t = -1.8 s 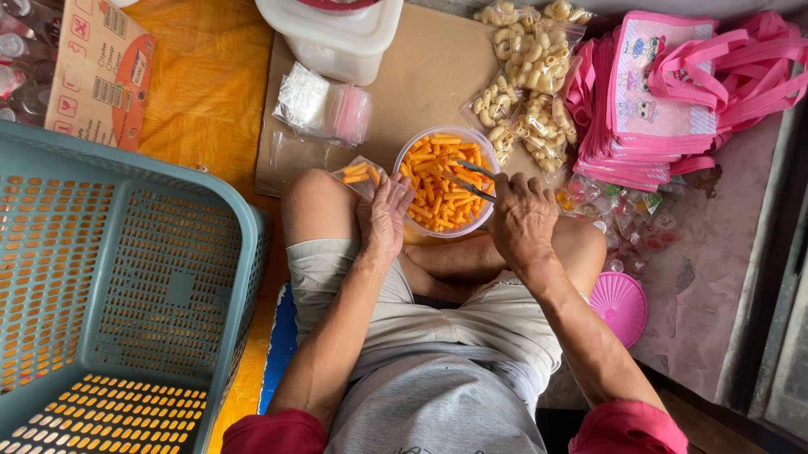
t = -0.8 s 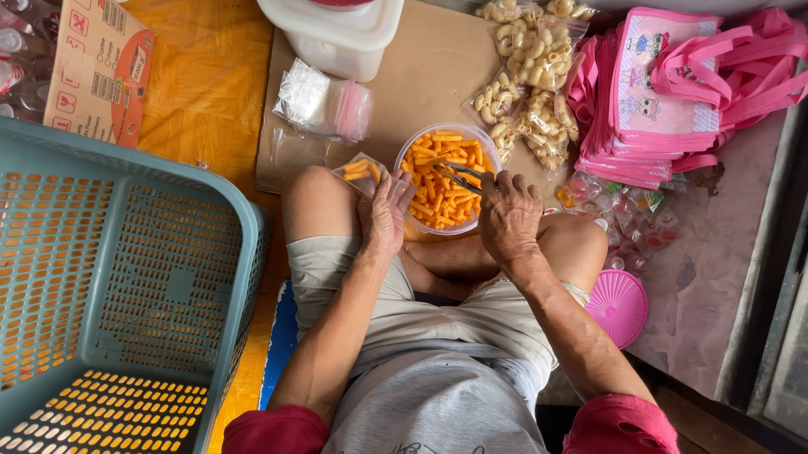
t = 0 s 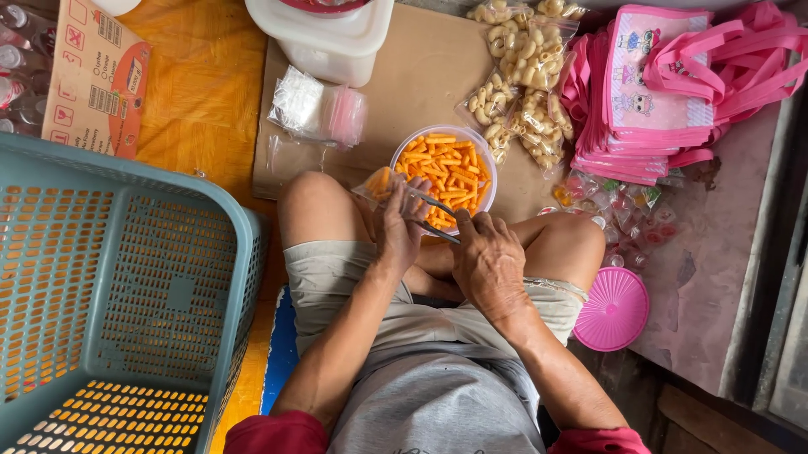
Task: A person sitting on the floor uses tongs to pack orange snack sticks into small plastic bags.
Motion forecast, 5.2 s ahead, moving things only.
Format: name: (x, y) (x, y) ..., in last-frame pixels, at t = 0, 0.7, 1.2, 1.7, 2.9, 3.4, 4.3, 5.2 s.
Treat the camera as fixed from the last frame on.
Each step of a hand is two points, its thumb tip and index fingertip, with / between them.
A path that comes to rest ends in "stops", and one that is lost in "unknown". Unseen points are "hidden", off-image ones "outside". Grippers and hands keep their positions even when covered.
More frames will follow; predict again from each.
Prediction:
metal tongs: (439, 221) (456, 192) (471, 201) (456, 234) (491, 222) (491, 207) (507, 213) (453, 228)
small clear plastic bag: (388, 190) (362, 182) (361, 179) (398, 182) (366, 178) (381, 178) (373, 177) (383, 177)
left hand: (398, 182)/(403, 175) (377, 178)/(386, 167) (378, 175)/(387, 166) (402, 182)/(417, 176) (339, 183)/(372, 164) (372, 175)/(391, 166) (372, 175)/(379, 169) (389, 174)/(395, 166)
right hand: (456, 247)/(459, 213) (474, 214)/(473, 197) (479, 227)/(486, 208) (456, 257)/(466, 230) (506, 246)/(508, 217) (523, 227)/(516, 215) (521, 235)/(520, 210) (466, 254)/(476, 220)

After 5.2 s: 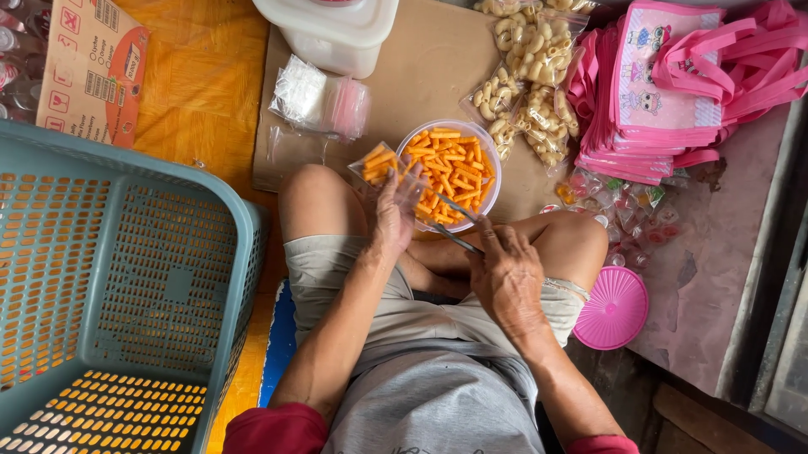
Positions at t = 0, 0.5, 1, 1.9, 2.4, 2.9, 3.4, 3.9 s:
metal tongs: (457, 224) (463, 206) (452, 192) (449, 226) (445, 216) (465, 214) (448, 202) (467, 217)
small clear plastic bag: (386, 172) (358, 168) (359, 167) (396, 175) (392, 173) (364, 168) (364, 169) (375, 169)
left hand: (392, 168)/(399, 160) (362, 163)/(370, 153) (365, 165)/(376, 157) (397, 177)/(410, 165) (397, 172)/(409, 158) (371, 164)/(381, 152) (369, 165)/(380, 153) (381, 165)/(388, 156)
right hand: (469, 252)/(480, 217) (473, 230)/(480, 204) (471, 212)/(467, 188) (464, 249)/(468, 223) (462, 244)/(465, 215) (478, 238)/(481, 214) (467, 231)/(469, 208) (475, 245)/(481, 232)

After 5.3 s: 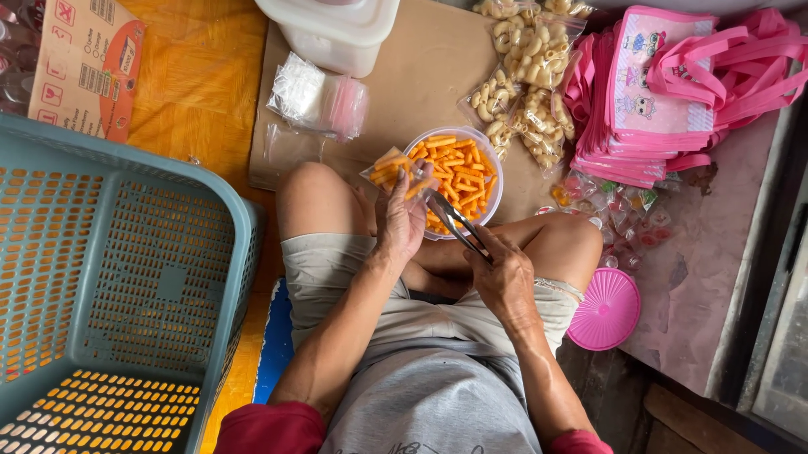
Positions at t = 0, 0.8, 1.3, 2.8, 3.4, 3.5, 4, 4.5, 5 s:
metal tongs: (456, 226) (478, 182) (491, 198) (466, 230) (461, 190) (462, 197) (475, 203) stops
small clear plastic bag: (396, 175) (377, 179) (385, 176) (399, 177) (398, 182) (402, 185) (455, 205) (482, 266) (489, 268)
left hand: (402, 171)/(405, 160) (387, 175)/(391, 169) (393, 169)/(398, 163) (403, 170)/(406, 162) (406, 174)/(402, 171) (412, 176)/(407, 173) (419, 198)/(439, 185) (510, 246)/(510, 238) (504, 251)/(506, 245)
right hand: (466, 250)/(475, 224) (502, 211)/(501, 186) (497, 228)/(504, 215) (468, 260)/(485, 232) (439, 221)/(481, 187) (439, 225)/(488, 185) (483, 218)/(486, 217) (507, 246)/(519, 226) (520, 248)/(533, 236)

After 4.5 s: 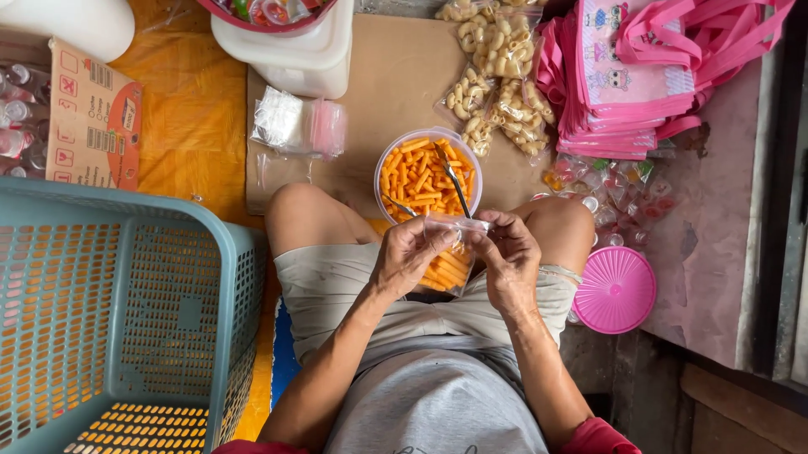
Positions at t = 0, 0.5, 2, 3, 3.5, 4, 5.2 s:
left hand: (464, 232)/(466, 225) (465, 239)/(469, 233) (464, 239)/(467, 237) (452, 242)/(437, 202) (428, 236)/(415, 206) (434, 237)/(424, 221) (441, 240)/(433, 223)
right hand: (472, 234)/(482, 213) (486, 234)/(497, 221) (470, 238)/(491, 222) (471, 240)/(490, 232) (467, 238)/(487, 232) (464, 236)/(483, 221) (462, 234)/(476, 223)

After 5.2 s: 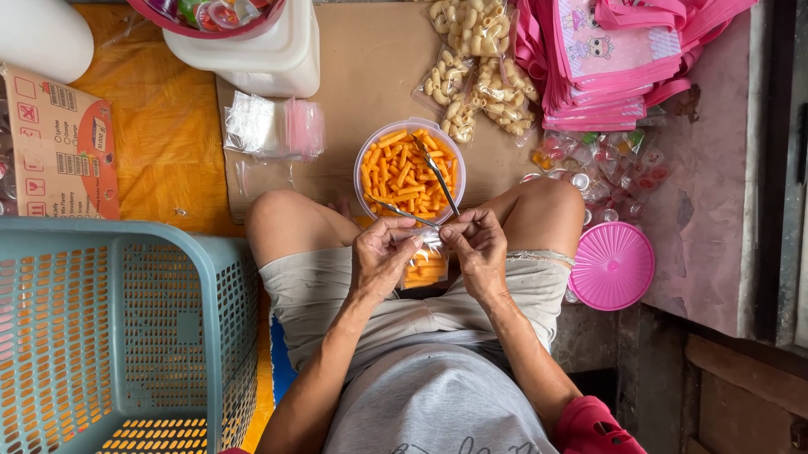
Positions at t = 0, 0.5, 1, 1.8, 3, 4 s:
metal tongs: (429, 193) (429, 193) (429, 193) (429, 193) (432, 196) (439, 258)
small clear plastic bag: (425, 260) (418, 246) (420, 135) (379, 32) stops
small clear plastic bag: hidden hidden hidden (245, 117) (359, 202) (347, 213)
left hand: (423, 239)/(414, 221) (401, 229)/(394, 220) (311, 171)/(300, 159) (235, 125)/(232, 129) (378, 225)/(354, 204) (384, 215)/(367, 214)
right hand: (445, 229)/(459, 217) (428, 250)/(435, 223) (410, 166)/(433, 152) (470, 229)/(472, 220) (421, 229)/(444, 187) (451, 287)/(448, 258)

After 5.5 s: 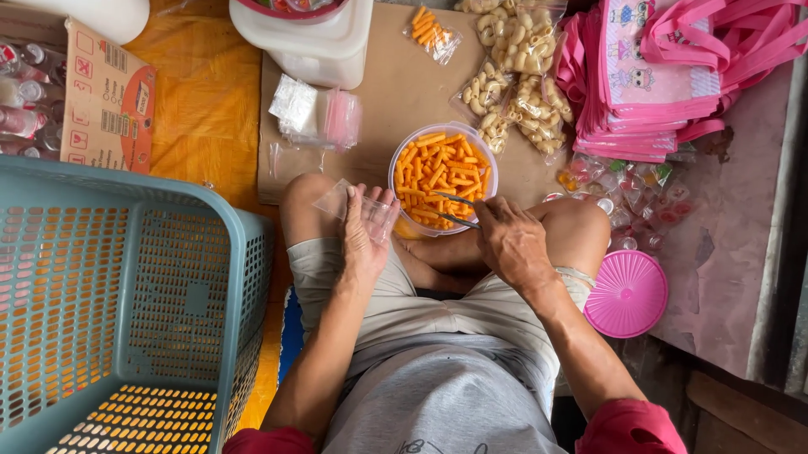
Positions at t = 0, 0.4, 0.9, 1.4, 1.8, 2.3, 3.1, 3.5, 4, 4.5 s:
metal tongs: (462, 211) (452, 206) (439, 222) (428, 219) (424, 215) (428, 225) (453, 219) (471, 223) (473, 235) (482, 228)
small clear plastic bag: (359, 211) (355, 201) (386, 200) (398, 203) (396, 199) (384, 195) (368, 199) (373, 194) stops
left hand: (350, 188)/(363, 185) (343, 178)/(359, 175) (368, 183)/(395, 175) (405, 192)/(409, 174) (367, 185)/(397, 167) (381, 183)/(398, 172) (366, 185)/(376, 182) (377, 181)/(381, 176) (352, 175)/(379, 166) (358, 175)/(382, 168)
right hand: (481, 232)/(477, 211) (478, 226)/(474, 213) (466, 241)/(459, 223) (453, 246)/(448, 217) (451, 247)/(450, 214) (453, 254)/(448, 219) (481, 241)/(474, 221) (488, 245)/(487, 223) (482, 260)/(483, 233) (494, 253)/(493, 221)

